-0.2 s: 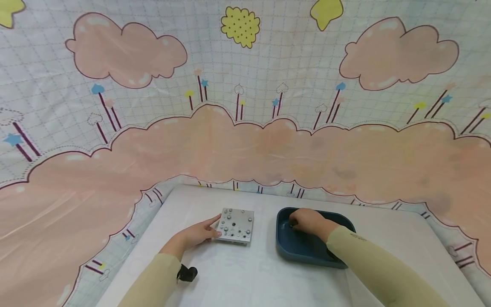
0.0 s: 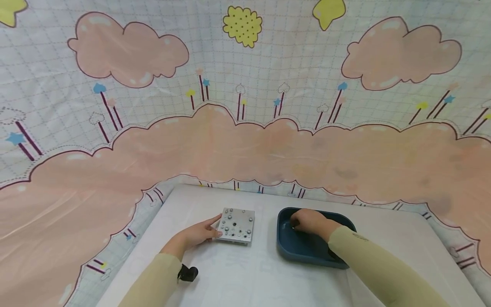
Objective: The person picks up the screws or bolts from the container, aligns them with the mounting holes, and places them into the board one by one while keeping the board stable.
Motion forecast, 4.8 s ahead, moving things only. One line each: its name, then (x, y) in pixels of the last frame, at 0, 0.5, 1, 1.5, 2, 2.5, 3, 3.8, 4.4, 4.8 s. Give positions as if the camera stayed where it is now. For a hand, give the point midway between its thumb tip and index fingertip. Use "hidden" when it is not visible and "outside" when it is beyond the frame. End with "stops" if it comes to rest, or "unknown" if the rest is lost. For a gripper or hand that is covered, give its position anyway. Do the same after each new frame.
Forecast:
small silver bolt: (294, 228) (290, 224) (286, 221) (281, 217) (249, 220) (241, 227) stops
right hand: (287, 228) (288, 231) (289, 227) (276, 219) (245, 221) (237, 227) (235, 230) (247, 222) (286, 221) (289, 224)

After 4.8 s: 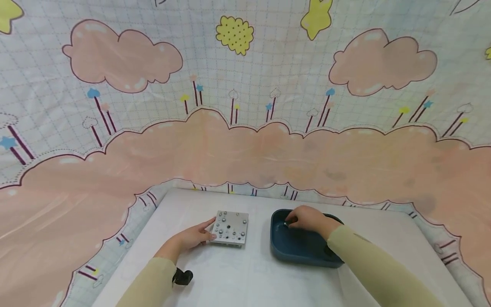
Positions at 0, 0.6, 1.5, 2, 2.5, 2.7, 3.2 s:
small silver bolt: (285, 224) (286, 228) (285, 227) (286, 224) (274, 212) (263, 214) (235, 219)
right hand: (282, 225) (280, 228) (279, 229) (279, 224) (267, 215) (256, 214) (230, 219)

